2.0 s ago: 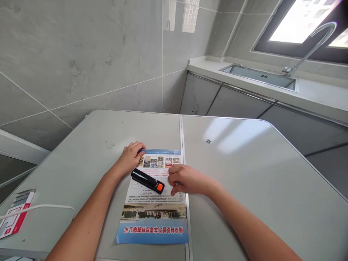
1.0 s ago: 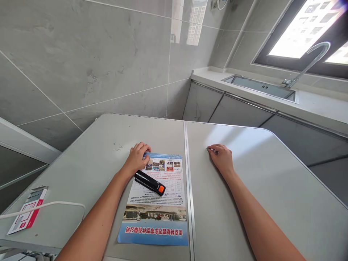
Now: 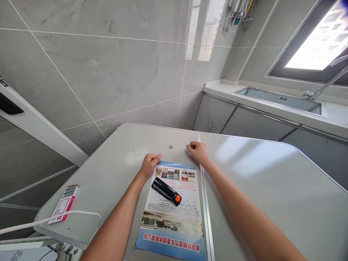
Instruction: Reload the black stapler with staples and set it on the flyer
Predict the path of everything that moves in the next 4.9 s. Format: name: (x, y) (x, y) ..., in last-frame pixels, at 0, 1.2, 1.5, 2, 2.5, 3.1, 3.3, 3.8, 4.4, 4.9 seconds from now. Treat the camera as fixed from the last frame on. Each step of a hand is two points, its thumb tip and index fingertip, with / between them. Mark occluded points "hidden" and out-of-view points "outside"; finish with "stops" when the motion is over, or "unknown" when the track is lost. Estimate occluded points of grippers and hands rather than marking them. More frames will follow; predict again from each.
left hand: (162, 155)/(152, 165) (164, 156)/(153, 165) (164, 156)/(154, 165) (164, 156)/(154, 164) (164, 157)/(154, 164) (166, 157)/(156, 166) (166, 158)/(157, 166) stops
right hand: (188, 147)/(189, 152) (243, 171)/(243, 180) (242, 170)/(242, 179) (242, 170)/(242, 179) (243, 170)/(243, 180) (243, 171)/(243, 180) (243, 172)/(244, 181) (242, 172)/(247, 183) (227, 174)/(236, 184) (227, 174)/(237, 184)

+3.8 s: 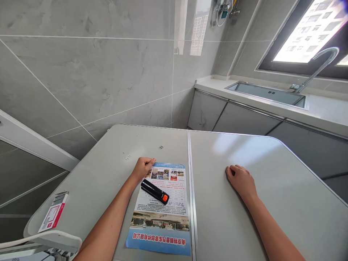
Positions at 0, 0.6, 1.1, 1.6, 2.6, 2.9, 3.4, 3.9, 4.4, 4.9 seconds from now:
black stapler with orange button: (155, 191) (155, 191) (155, 191) (155, 191) (155, 191) (155, 191) (155, 191) (155, 191) (180, 193) (188, 179)
blue and white printed flyer: (162, 204) (162, 204) (162, 204) (162, 204) (168, 197) (168, 193) (178, 199) (190, 201) stops
left hand: (156, 160)/(146, 169) (157, 160)/(147, 169) (157, 161)/(147, 170) (160, 164)/(162, 163) (159, 162)/(163, 157) (153, 159)/(157, 159) (159, 164)/(165, 164) (167, 177)/(174, 174) (167, 178)/(173, 174) (170, 184)/(175, 171)
right hand: (228, 168)/(232, 178) (214, 171)/(221, 180) (213, 171)/(222, 180) (194, 179)/(197, 186) (187, 192)/(186, 195) (185, 205)/(179, 195) (197, 204)/(192, 201) (210, 202)/(206, 206) (184, 206)/(182, 188) (193, 184)/(193, 178)

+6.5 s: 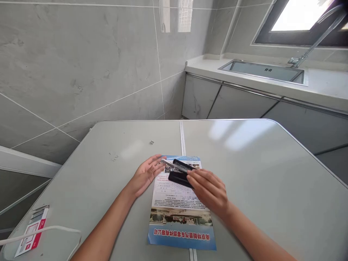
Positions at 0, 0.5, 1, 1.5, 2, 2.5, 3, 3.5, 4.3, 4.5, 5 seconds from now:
black stapler with orange button: (183, 174) (181, 181) (187, 177) (184, 185) (188, 184) stops
short strip of silver staples: hidden hidden hidden hidden (158, 167) (162, 178) (166, 188) (167, 187) (211, 148) stops
left hand: (155, 164)/(162, 154) (159, 169)/(166, 162) (156, 162)/(160, 157) (156, 163)/(163, 167) (157, 165)/(163, 167) (161, 178)/(164, 178) (165, 190)/(167, 187) (165, 189)/(167, 186) (151, 159)/(154, 163) (150, 158)/(154, 162) (154, 154)/(155, 157)
right hand: (194, 185)/(187, 180) (189, 199)/(179, 196) (196, 184)/(191, 177) (185, 190)/(185, 183) (190, 188)/(191, 183) (192, 189)/(193, 183) (176, 212)/(167, 202) (177, 207)/(167, 193) (216, 160)/(210, 151) stops

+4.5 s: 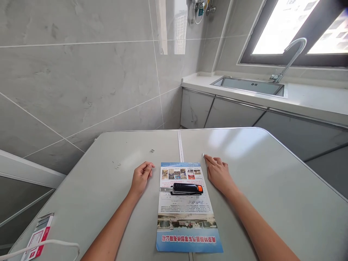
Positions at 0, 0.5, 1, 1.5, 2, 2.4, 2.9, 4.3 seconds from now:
black stapler with orange button: (187, 188) (187, 188) (187, 188) (187, 188) (186, 189) (193, 179) (191, 178) (201, 170)
left hand: (151, 165)/(154, 169) (155, 161)/(155, 164) (149, 162)/(157, 154) (153, 160)/(159, 160) (161, 162)/(166, 161) (167, 171)/(171, 168) (175, 180)/(178, 179) (176, 174)/(176, 167)
right hand: (211, 167)/(203, 158) (211, 166)/(204, 158) (211, 166)/(205, 160) (201, 176)/(192, 173) (185, 192)/(177, 183) (192, 183)/(186, 172) (190, 184)/(185, 172) (203, 171)/(199, 162)

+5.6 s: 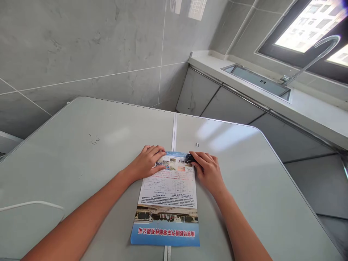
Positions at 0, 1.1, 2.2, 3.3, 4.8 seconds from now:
black stapler with orange button: (195, 159) (194, 158) (168, 183) (201, 182) (197, 192)
blue and white printed flyer: (168, 195) (168, 195) (168, 195) (206, 192) (205, 198)
left hand: (165, 166)/(168, 156) (165, 166)/(167, 156) (137, 136)/(127, 149) (126, 139)/(122, 150) (143, 144)/(132, 152)
right hand: (195, 161)/(189, 153) (196, 160)/(190, 155) (173, 188)/(173, 183) (224, 154)/(228, 163) (201, 197)/(189, 194)

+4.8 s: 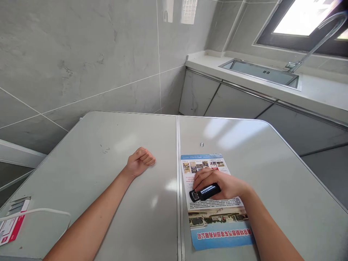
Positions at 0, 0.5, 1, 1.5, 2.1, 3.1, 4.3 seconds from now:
black stapler with orange button: (206, 192) (207, 194) (207, 194) (198, 191) (198, 193) (148, 191) (135, 190)
blue and white printed flyer: (213, 197) (213, 197) (215, 198) (213, 198) (212, 199) (163, 204) (147, 184)
left hand: (148, 149)/(139, 158) (178, 173)/(184, 159) (182, 175)/(193, 167) (181, 174)/(185, 166) (185, 180)/(191, 171) (154, 163)/(158, 156) (138, 150)/(144, 146)
right hand: (210, 196)/(197, 195) (213, 198)/(198, 197) (216, 198)/(198, 196) (203, 197)/(191, 191) (203, 199)/(190, 195) (153, 197)/(146, 196) (131, 206)/(128, 192)

